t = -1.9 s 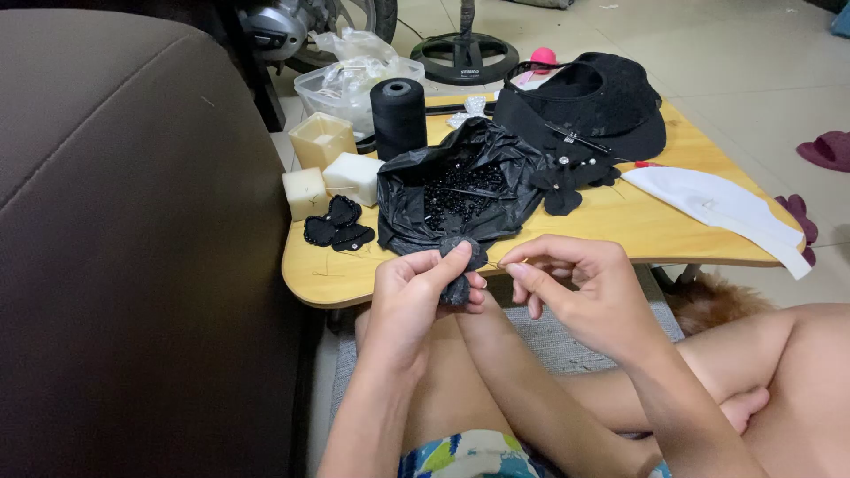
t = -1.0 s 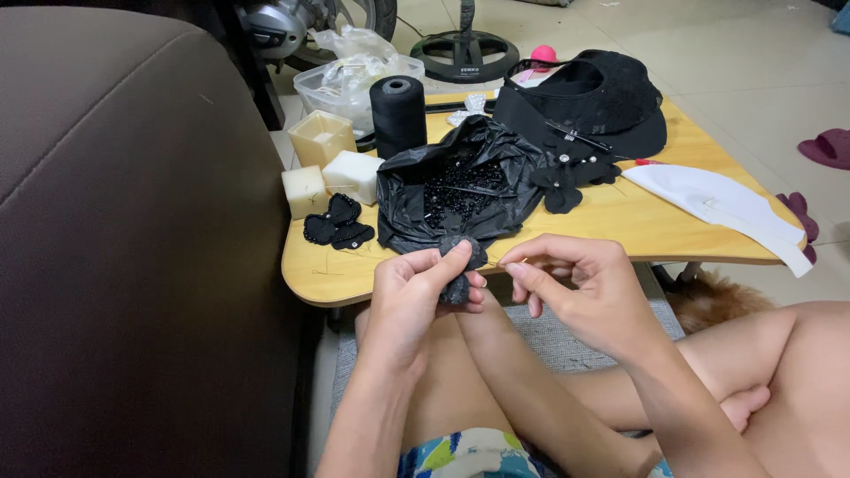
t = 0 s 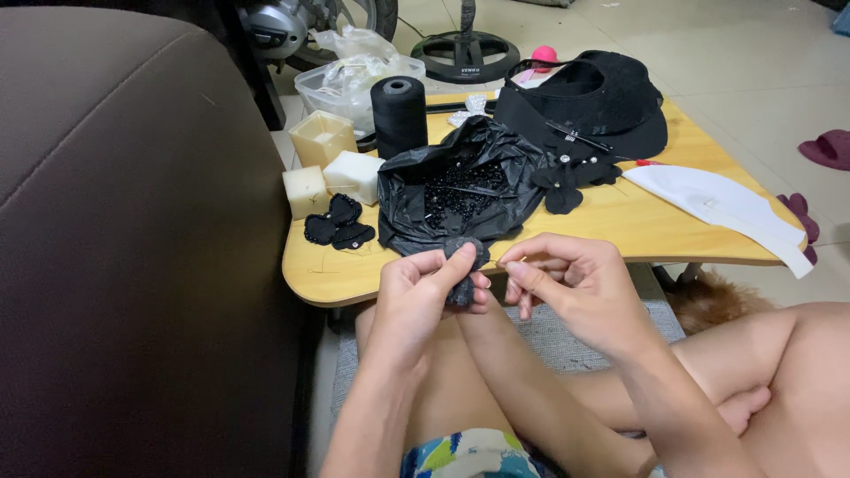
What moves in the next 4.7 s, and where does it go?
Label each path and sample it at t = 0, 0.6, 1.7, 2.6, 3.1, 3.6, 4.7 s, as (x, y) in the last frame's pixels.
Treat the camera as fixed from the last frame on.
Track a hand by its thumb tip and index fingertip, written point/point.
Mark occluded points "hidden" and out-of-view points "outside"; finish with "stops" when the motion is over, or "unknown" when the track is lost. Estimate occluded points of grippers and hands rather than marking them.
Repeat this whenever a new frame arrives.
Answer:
black fabric flower piece: (464, 266) (461, 266) (468, 277) (430, 244) (446, 242) (445, 246) (437, 271)
sewing needle with black thread: (497, 264) (490, 261) (485, 273) (486, 248) (481, 253) (485, 246) hidden
left hand: (468, 246)/(473, 275) (482, 257)/(485, 273) (496, 287)/(489, 297) (452, 249)/(452, 246) (466, 249)/(467, 242) (472, 252)/(470, 247) (447, 284)/(454, 284)
right hand: (514, 264)/(501, 262) (500, 262)/(485, 252) (487, 259)/(490, 276) (494, 261)/(483, 256) (491, 266)/(479, 271) (513, 243)/(491, 238) (695, 199)/(682, 200)

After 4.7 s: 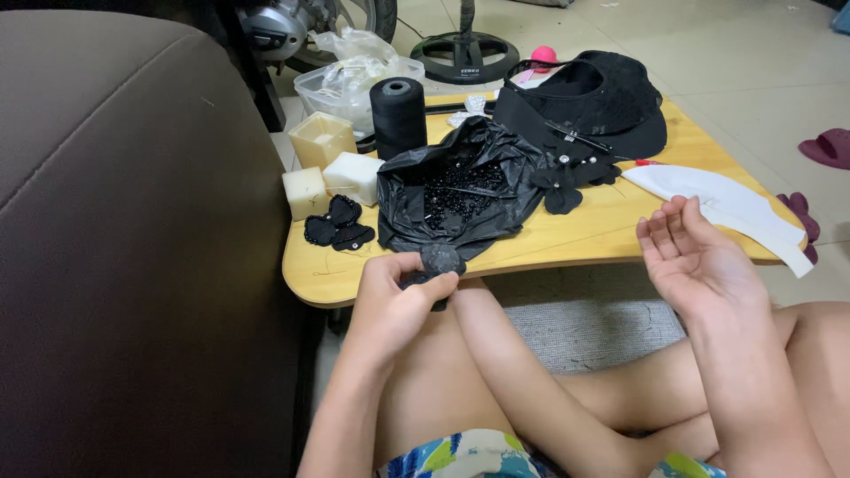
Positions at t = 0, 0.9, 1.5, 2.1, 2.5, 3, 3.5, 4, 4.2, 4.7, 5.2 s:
left hand: (448, 283)/(455, 283) (456, 268)/(455, 279) (462, 267)/(458, 281) (464, 268)/(460, 282) (467, 270)/(460, 284) (469, 269)/(462, 283) (474, 275)/(467, 286) (460, 266)/(459, 275) stops
right hand: (695, 198)/(682, 198) (502, 279)/(488, 278) (500, 289)/(483, 293) (501, 288)/(484, 291) (501, 286)/(484, 290) (501, 285)/(485, 288) (497, 285)/(480, 288) (503, 284)/(489, 287) (504, 277)/(489, 279) stops

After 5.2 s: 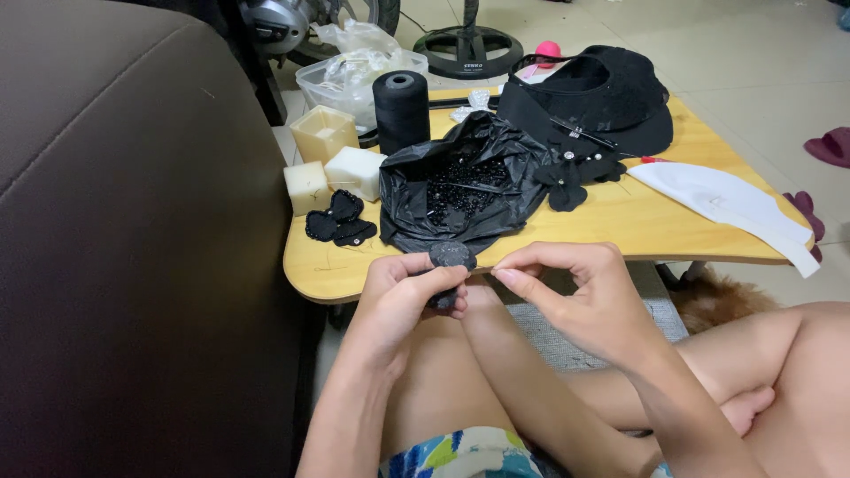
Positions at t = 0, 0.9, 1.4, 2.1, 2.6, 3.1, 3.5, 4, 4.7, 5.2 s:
sewing needle with black thread: (485, 271) (484, 271) (483, 270) (483, 269) (534, 262) (497, 269) (498, 269) (496, 269) (489, 273) (480, 264)
left hand: (462, 268)/(457, 283) (466, 268)/(458, 287) (466, 269)/(460, 286) (475, 267)/(465, 289) (458, 263)/(455, 279) (468, 268)/(459, 288) (468, 268)/(456, 291) (467, 268)/(455, 291) (479, 270)/(465, 294) (490, 284)/(480, 296)
right hand: (506, 275)/(490, 275) (504, 275)/(491, 274) (500, 275)/(487, 274) (491, 273)/(479, 252) (549, 268)/(538, 266) (516, 278)/(508, 283) (517, 278)/(508, 284) (514, 279)/(502, 283) (504, 279)/(489, 272) (495, 276)/(480, 253)

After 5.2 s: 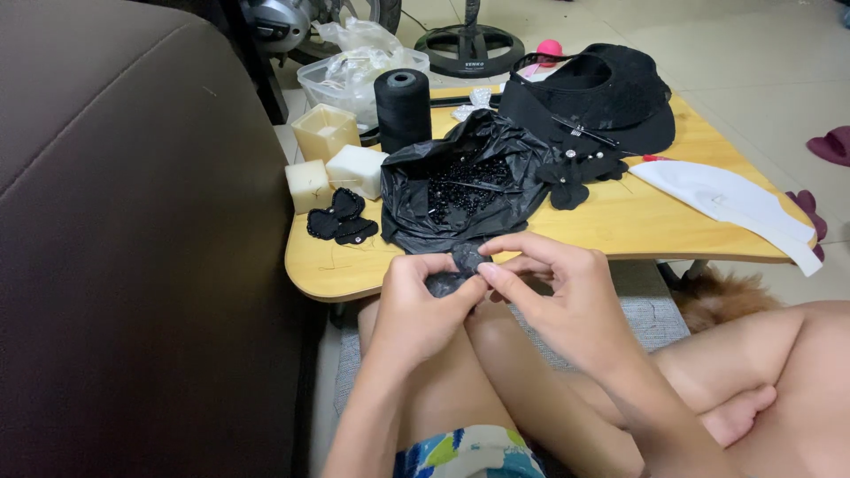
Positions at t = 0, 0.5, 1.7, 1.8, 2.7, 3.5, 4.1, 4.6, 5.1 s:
black fabric flower piece: (460, 270) (424, 255) (449, 263) (449, 263) (438, 264) (431, 211) hidden hidden hidden
sewing needle with black thread: (479, 263) (604, 185) (504, 243) (516, 230) hidden hidden hidden hidden hidden
left hand: (490, 282)/(480, 294) (438, 268)/(444, 280) (470, 269)/(464, 288) (467, 270)/(462, 290) (452, 274)/(456, 282) (446, 223)/(446, 233) (475, 218)/(475, 213) (466, 209)/(467, 209) (468, 208)/(470, 210)
right hand: (495, 275)/(479, 252) (604, 199)/(591, 199) (510, 253)/(497, 253) (521, 243)/(507, 246) (657, 199)/(646, 195) (703, 204)/(688, 203) (699, 154)/(682, 159) (690, 124)/(688, 122) (639, 116)/(635, 111)

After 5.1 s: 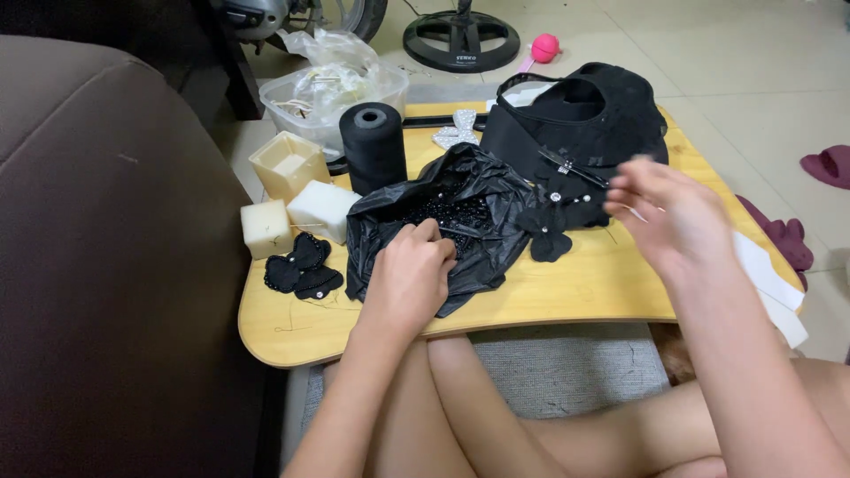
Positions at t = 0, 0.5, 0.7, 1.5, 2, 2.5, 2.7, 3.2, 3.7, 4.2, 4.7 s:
black-handled thread snips: (575, 170) (571, 165) (571, 163) (627, 102) (471, 255) (454, 253) (453, 254) (453, 255) (616, 212) (619, 230) (610, 236)
left hand: (445, 261)/(446, 262) (446, 243)/(442, 247) (447, 241)/(442, 247) (434, 239)/(434, 239) (434, 236)/(431, 245) (434, 235)/(431, 244) (434, 234)/(431, 244) (435, 234)/(430, 245) (426, 236)/(424, 242) (442, 242)/(438, 241) (370, 258)/(369, 248)
right hand: (637, 170)/(633, 164) (572, 178)/(573, 162) (576, 177)/(578, 166) (625, 110)/(614, 110) (471, 255)/(477, 274) (457, 255)/(473, 277) (455, 255)/(473, 276) (451, 256)/(473, 276) (598, 223)/(596, 232) (602, 234)/(607, 222) (593, 239)/(595, 229)

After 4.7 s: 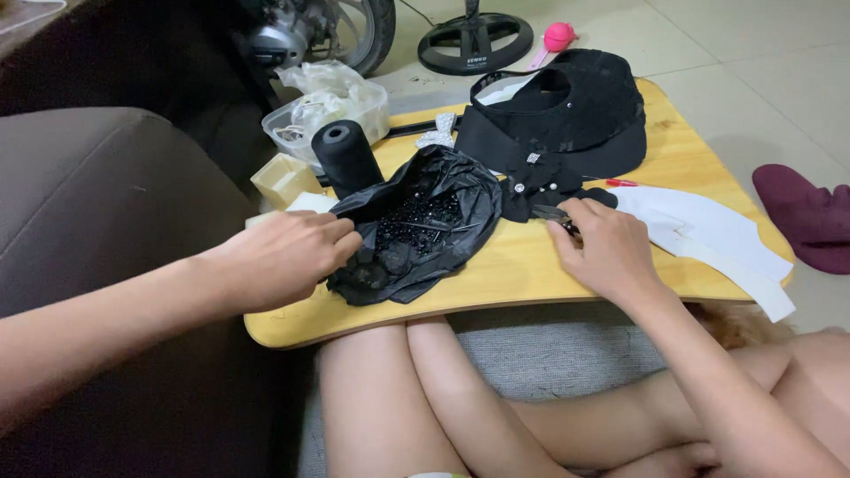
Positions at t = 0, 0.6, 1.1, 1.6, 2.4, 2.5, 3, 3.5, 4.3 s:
black-handled thread snips: (560, 220) (560, 216) (571, 231) (585, 255) stops
left hand: (333, 256)/(332, 248) (348, 259)/(345, 254) (383, 276)/(398, 274) (445, 325)/(448, 320) (341, 316)/(342, 311) (337, 310)/(338, 307) (377, 300)/(385, 276) (383, 313)/(355, 279) (448, 347)/(406, 297)
right hand: (555, 226)/(561, 216) (547, 222)/(559, 206) (552, 223)/(552, 203) (450, 357)/(429, 294) (565, 284)/(565, 295) (582, 267)/(571, 285) (586, 263)/(580, 295) (543, 299)/(538, 300) (463, 337)/(465, 308)

